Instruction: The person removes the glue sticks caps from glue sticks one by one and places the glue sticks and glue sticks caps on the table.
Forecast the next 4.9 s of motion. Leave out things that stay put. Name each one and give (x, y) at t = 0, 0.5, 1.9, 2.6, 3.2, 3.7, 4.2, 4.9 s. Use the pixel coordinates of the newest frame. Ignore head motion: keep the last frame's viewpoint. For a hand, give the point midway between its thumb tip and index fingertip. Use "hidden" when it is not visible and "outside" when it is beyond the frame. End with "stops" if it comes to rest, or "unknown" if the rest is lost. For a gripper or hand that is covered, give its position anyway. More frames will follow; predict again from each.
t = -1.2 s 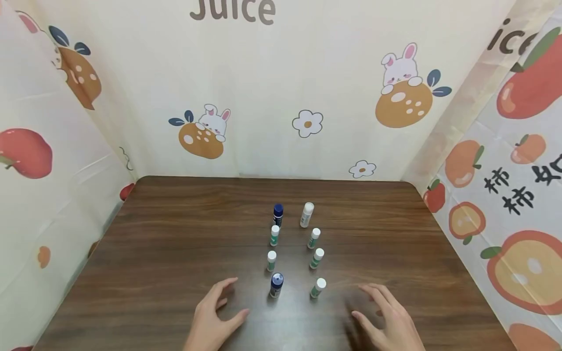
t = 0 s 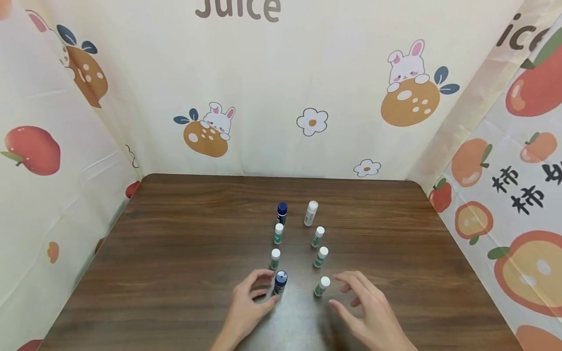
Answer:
dark blue glue stick: (279, 287) (279, 286) (267, 288) (266, 288) (267, 289) (267, 292) (266, 294) (263, 288)
dark blue glue stick cap: (281, 277) (282, 277) (285, 281) (286, 284) (288, 285) (288, 289) (288, 289) (292, 286)
right hand: (333, 294) (320, 294) (293, 283) (281, 290) (282, 292) (282, 297) (283, 296) (288, 293)

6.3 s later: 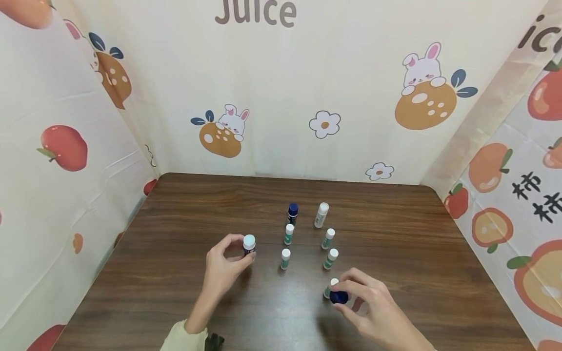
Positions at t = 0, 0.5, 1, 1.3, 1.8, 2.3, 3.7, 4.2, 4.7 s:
dark blue glue stick: (249, 248) (244, 233) (240, 226) (238, 224) stops
dark blue glue stick cap: (339, 296) (353, 305) (365, 308) (369, 309) (375, 313) (376, 317) (376, 322) stops
left hand: (250, 250) (244, 235) (241, 226) (238, 223) (235, 221) (236, 219) (240, 242) (253, 248) (268, 256)
right hand: (332, 304) (347, 312) (359, 313) (365, 316) (371, 320) (373, 323) (375, 309) (373, 305) (368, 302)

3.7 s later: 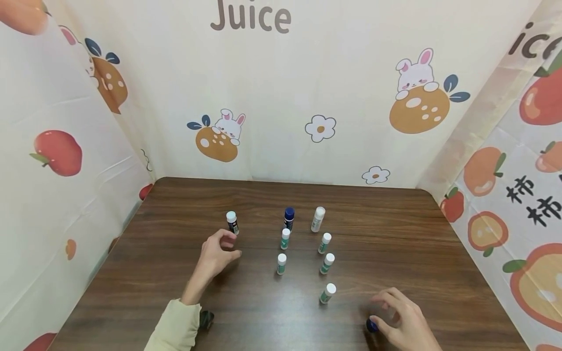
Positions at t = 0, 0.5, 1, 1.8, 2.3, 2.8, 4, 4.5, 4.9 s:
green and white glue stick: (281, 267) (281, 267) (281, 267) (281, 267) (281, 267) (283, 269) (282, 280) stops
white glue stick cap: (282, 258) (282, 258) (282, 258) (282, 258) (283, 260) (289, 263) (301, 276) stops
left hand: (236, 247) (249, 253) (264, 260) (280, 268) (283, 269) (287, 270) (293, 283) stops
right hand: (371, 314) (369, 310) (364, 306) (343, 287) (328, 280) (319, 274) (295, 283) stops

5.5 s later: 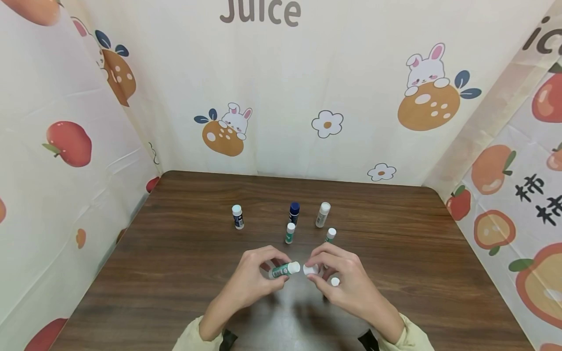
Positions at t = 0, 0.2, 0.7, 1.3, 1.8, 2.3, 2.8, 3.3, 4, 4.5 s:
green and white glue stick: (283, 271) (280, 270) (275, 264) (265, 254) (256, 247) (249, 242) (242, 239) (237, 239) stops
white glue stick cap: (311, 269) (313, 269) (317, 271) (326, 274) (334, 273) (341, 274) (355, 275) (368, 279) (376, 284) (378, 286)
left hand: (289, 275) (287, 272) (280, 267) (266, 255) (257, 249) (249, 245) (241, 241) (237, 240) (236, 240) (244, 234)
right hand: (306, 276) (308, 277) (313, 279) (323, 282) (331, 281) (337, 281) (352, 281) (364, 284) (371, 288) (374, 290)

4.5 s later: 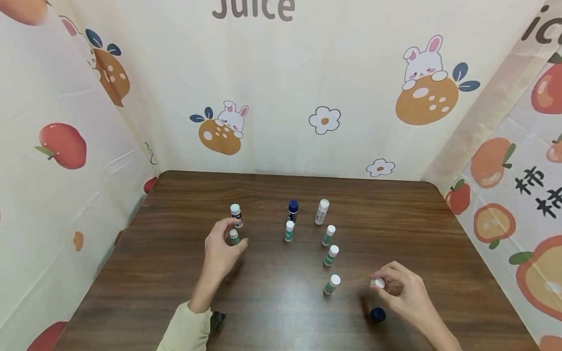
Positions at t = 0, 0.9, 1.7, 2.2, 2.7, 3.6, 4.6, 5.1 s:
green and white glue stick: (330, 288) (330, 288) (330, 288) (331, 288) (330, 286) (314, 280) (293, 280) (290, 278)
white glue stick cap: (335, 280) (335, 280) (335, 280) (336, 281) (335, 281) (323, 273) (311, 275) (309, 274)
left hand: (243, 233) (306, 267) (326, 284) (336, 290) (335, 290) (321, 283) (305, 282) (301, 280)
right hand: (374, 287) (374, 293) (373, 296) (374, 296) (377, 292) (371, 280) (342, 281) (319, 284)

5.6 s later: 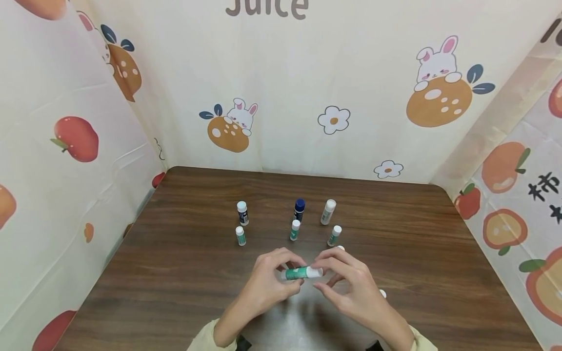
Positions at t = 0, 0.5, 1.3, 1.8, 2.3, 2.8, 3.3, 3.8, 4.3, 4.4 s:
green and white glue stick: (295, 274) (293, 275) (283, 270) (273, 265) (266, 259) (256, 256) (246, 254) (241, 254) stops
white glue stick cap: (314, 272) (313, 274) (326, 272) (334, 271) (339, 271) (344, 271) (351, 271) (357, 271) (361, 270) (362, 269)
left hand: (305, 277) (302, 279) (289, 273) (276, 268) (268, 263) (257, 260) (246, 257) (240, 257) stops
right hand: (315, 282) (310, 282) (322, 279) (330, 278) (335, 277) (340, 277) (348, 278) (354, 278) (359, 276) (359, 276)

